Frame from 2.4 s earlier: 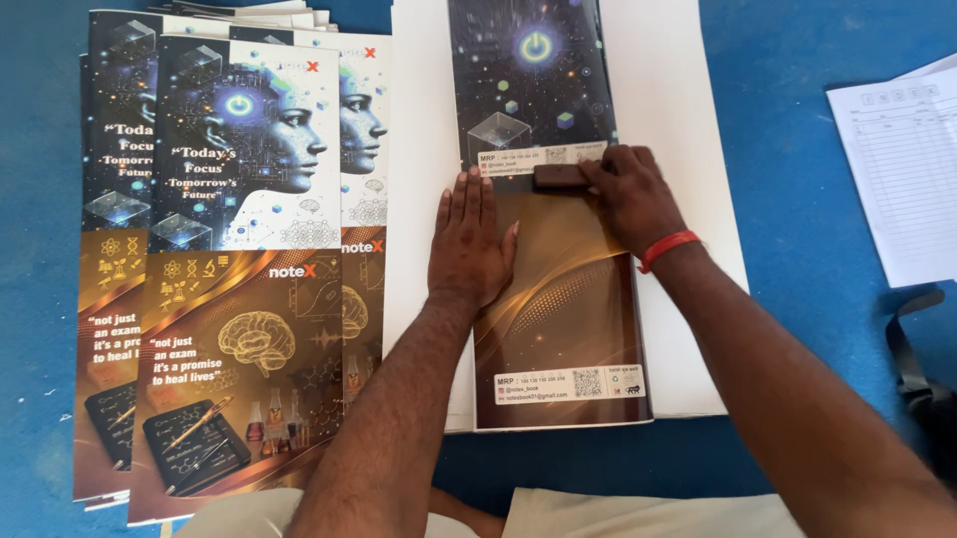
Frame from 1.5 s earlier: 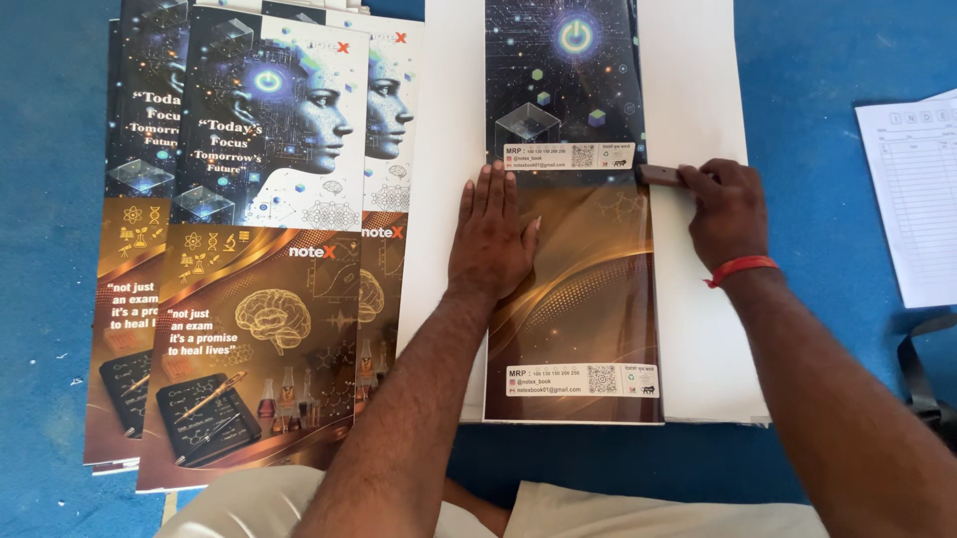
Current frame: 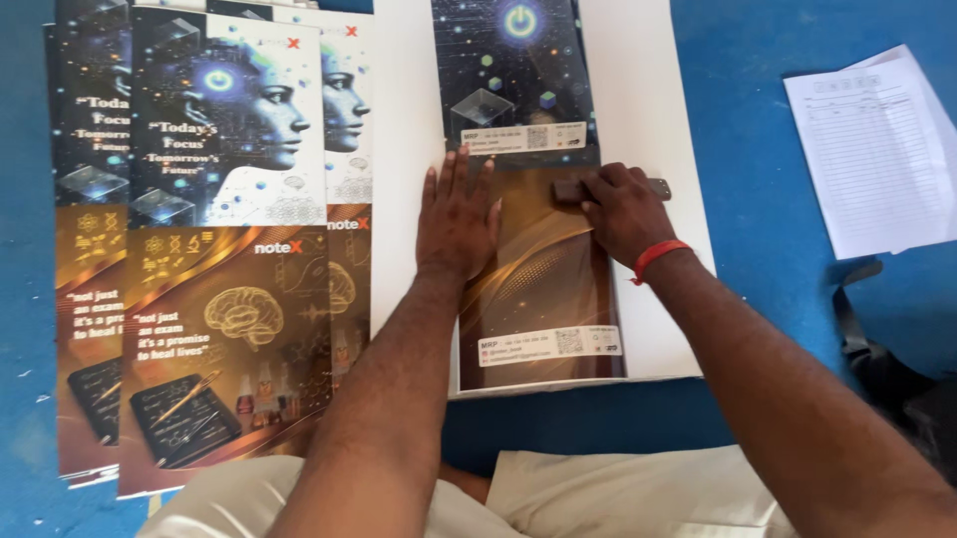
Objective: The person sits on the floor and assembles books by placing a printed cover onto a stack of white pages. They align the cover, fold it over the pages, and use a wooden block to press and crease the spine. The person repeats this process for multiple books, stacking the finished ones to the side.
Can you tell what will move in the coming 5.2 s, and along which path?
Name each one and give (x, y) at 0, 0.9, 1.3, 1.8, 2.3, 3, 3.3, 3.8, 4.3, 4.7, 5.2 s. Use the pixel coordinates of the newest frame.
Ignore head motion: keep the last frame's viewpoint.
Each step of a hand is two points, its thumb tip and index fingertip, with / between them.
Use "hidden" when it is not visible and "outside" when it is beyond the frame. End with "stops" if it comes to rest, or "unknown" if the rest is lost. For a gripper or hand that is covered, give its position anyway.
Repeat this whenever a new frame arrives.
dark wooden block: (610, 191) (616, 225) (617, 232) (620, 248) (620, 263) (624, 293) (626, 305) (630, 331) (629, 354) (628, 371) (628, 278)
right hand: (586, 205)/(583, 183) (594, 238)/(590, 218) (594, 251)/(590, 227) (595, 261)/(591, 238) (598, 279)/(593, 254) (606, 308)/(598, 281) (614, 324)/(601, 293) (606, 345)/(600, 317) (612, 379)/(600, 350) (607, 387)/(600, 364) (644, 307)/(622, 275)

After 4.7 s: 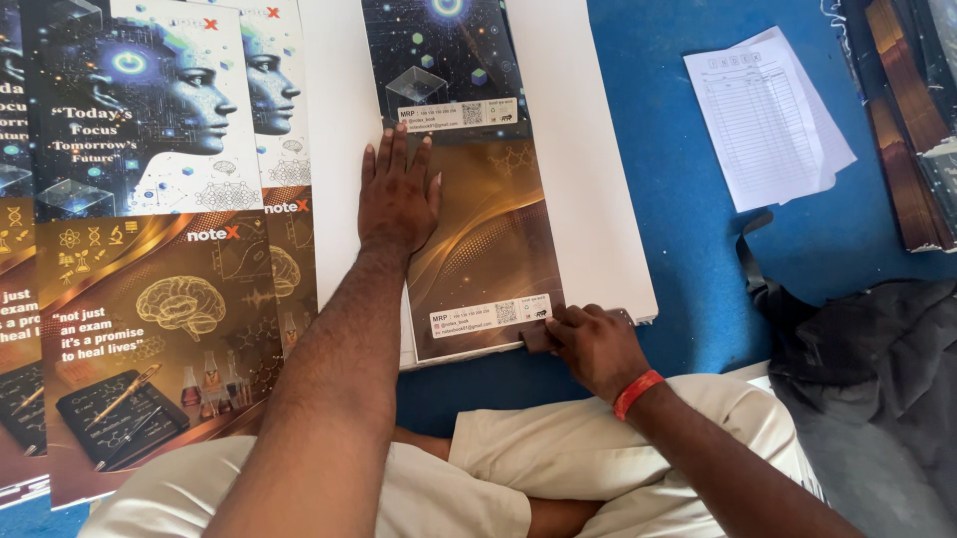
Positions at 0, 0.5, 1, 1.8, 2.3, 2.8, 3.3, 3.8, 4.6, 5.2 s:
dark wooden block: (577, 329) (570, 240) (568, 227) (545, 176) (535, 165) (532, 143) (531, 131) (528, 122) (523, 102) (522, 91)
folded book with printed cover: (464, 143) (468, 148) (451, 182) (440, 187) stops
left hand: (439, 178)/(424, 137) (439, 183)/(432, 146) (431, 210)/(410, 173) (429, 220)/(409, 174) (426, 224)/(405, 180) (426, 224)/(404, 181) (427, 225)/(405, 181) (427, 224)/(404, 180) (426, 221)/(403, 178) (426, 220)/(406, 172)
right hand: (558, 345)/(550, 325) (585, 264)/(563, 236) (523, 278)/(538, 231) (521, 220)/(516, 175) (548, 206)/(509, 164) (546, 185)/(505, 141) (542, 173)/(504, 127) (538, 164)/(501, 117) (533, 145)/(495, 96) (531, 136)/(493, 86)

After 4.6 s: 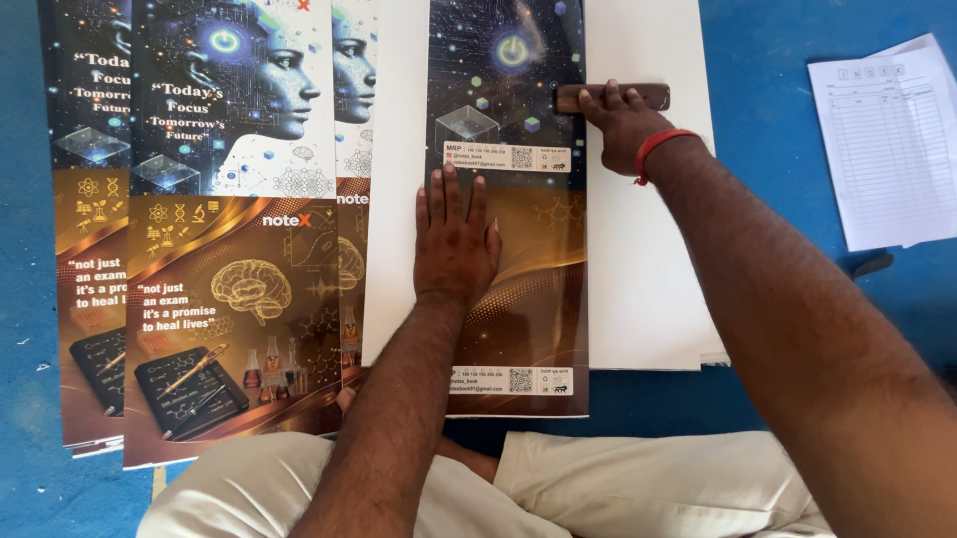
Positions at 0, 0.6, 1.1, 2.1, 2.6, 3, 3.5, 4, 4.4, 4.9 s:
dark wooden block: (612, 99) (613, 86) (611, 74) (606, 53) (607, 42) (609, 34) (608, 27) (611, 13) (665, 28) (687, 56)
right hand: (616, 147)/(581, 90) (615, 137)/(580, 78) (611, 123)/(577, 64) (600, 97)/(571, 45) (603, 85)/(570, 33) (561, 73)/(573, 24) (585, 64)/(574, 12) (589, 47)/outside (641, 43)/(648, 1) (586, 117)/(591, 111)

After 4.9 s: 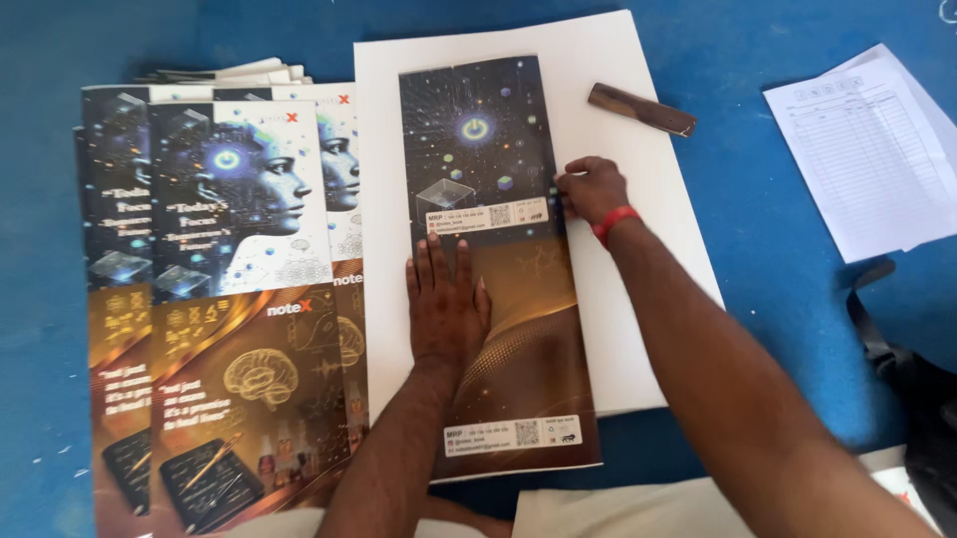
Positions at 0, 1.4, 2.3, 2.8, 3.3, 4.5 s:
folded book with printed cover: (490, 244) outside hidden hidden hidden hidden
left hand: (481, 286)/(460, 241) (547, 141)/(581, 222) unknown
right hand: (560, 179)/(566, 172) outside unknown

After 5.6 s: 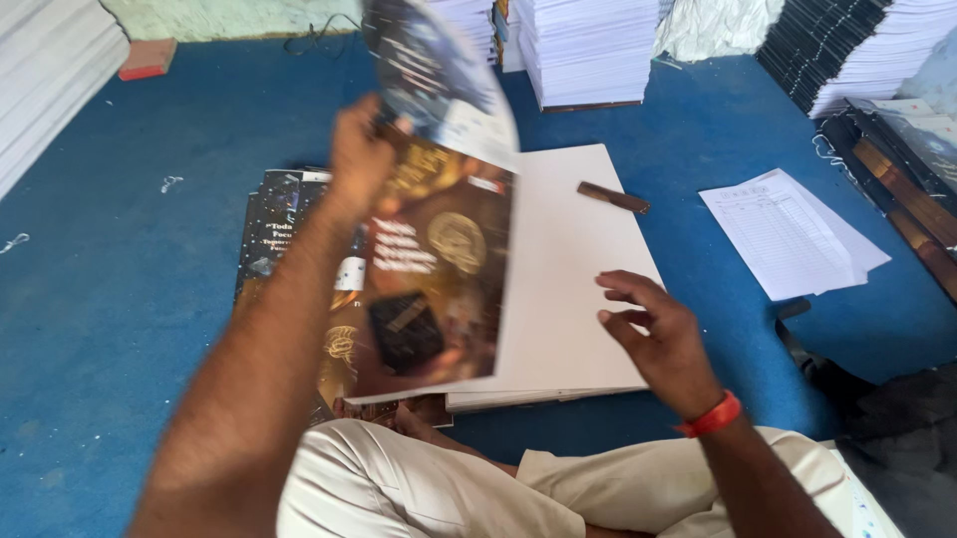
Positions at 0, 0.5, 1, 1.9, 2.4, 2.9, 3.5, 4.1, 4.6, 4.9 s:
folded book with printed cover: (437, 202) (288, 286) (310, 301) stops
white pages with printed cover: (538, 269) (538, 269) (538, 269) (538, 269) (566, 261) (565, 268) (584, 261) (568, 258) (564, 271) (561, 271)
left hand: (410, 121)/(407, 106) (255, 247)/(230, 238) (267, 304)/(232, 285) (485, 348)/(447, 322) (477, 344)/(448, 321) (478, 359)/(454, 336) (500, 328)/(487, 289) (469, 330)/(453, 300) (482, 351)/(478, 333) (499, 324)/(489, 313)
right hand: (601, 316)/(599, 280) (649, 330)/(650, 304) (634, 345)/(635, 325) (666, 356)/(712, 332) (688, 362)/(706, 338) (707, 355)/(729, 337) (726, 356)/(734, 339) (712, 352)/(720, 334) (643, 325)/(636, 293) (561, 332)/(559, 304)

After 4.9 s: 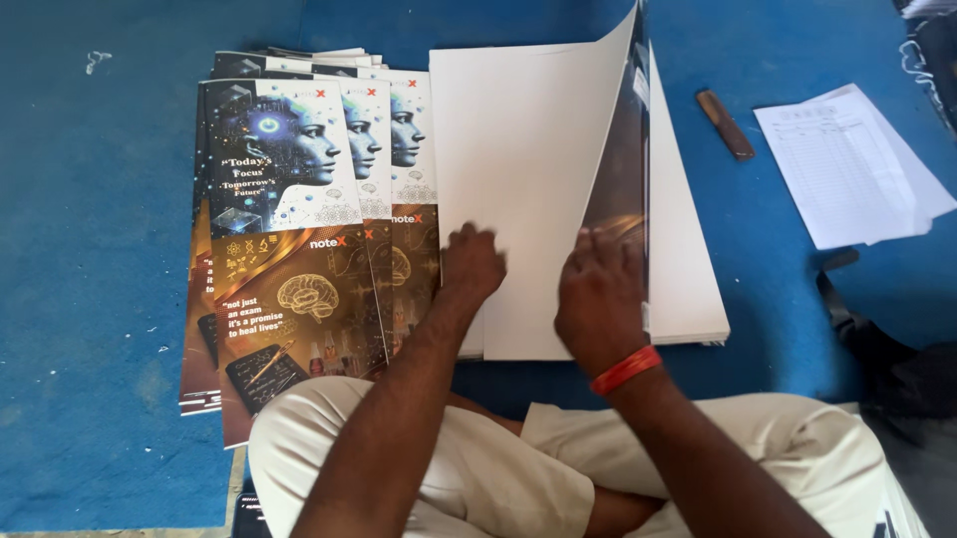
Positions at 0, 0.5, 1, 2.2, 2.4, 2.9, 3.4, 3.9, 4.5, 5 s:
white pages with printed cover: (583, 202) (577, 154) (553, 179) (551, 191) (551, 190) (551, 191) (547, 187) (548, 189) (544, 187) (538, 190)
left hand: (503, 253)/(492, 238) (581, 179)/(557, 125) (536, 209)/(515, 169) (474, 191)/(476, 200) (475, 193)/(478, 201) (476, 199)/(478, 204) (495, 230)/(490, 195) (494, 229)/(490, 197) (504, 203)/(498, 189) (508, 195)/(502, 197)
right hand: (580, 284)/(580, 249) (503, 290)/(507, 260) (544, 186)/(567, 118) (525, 199)/(549, 140) (525, 200)/(549, 139) (524, 200)/(548, 140) (521, 199)/(545, 137) (522, 201)/(546, 140) (523, 197)/(543, 136) (520, 197)/(537, 138)

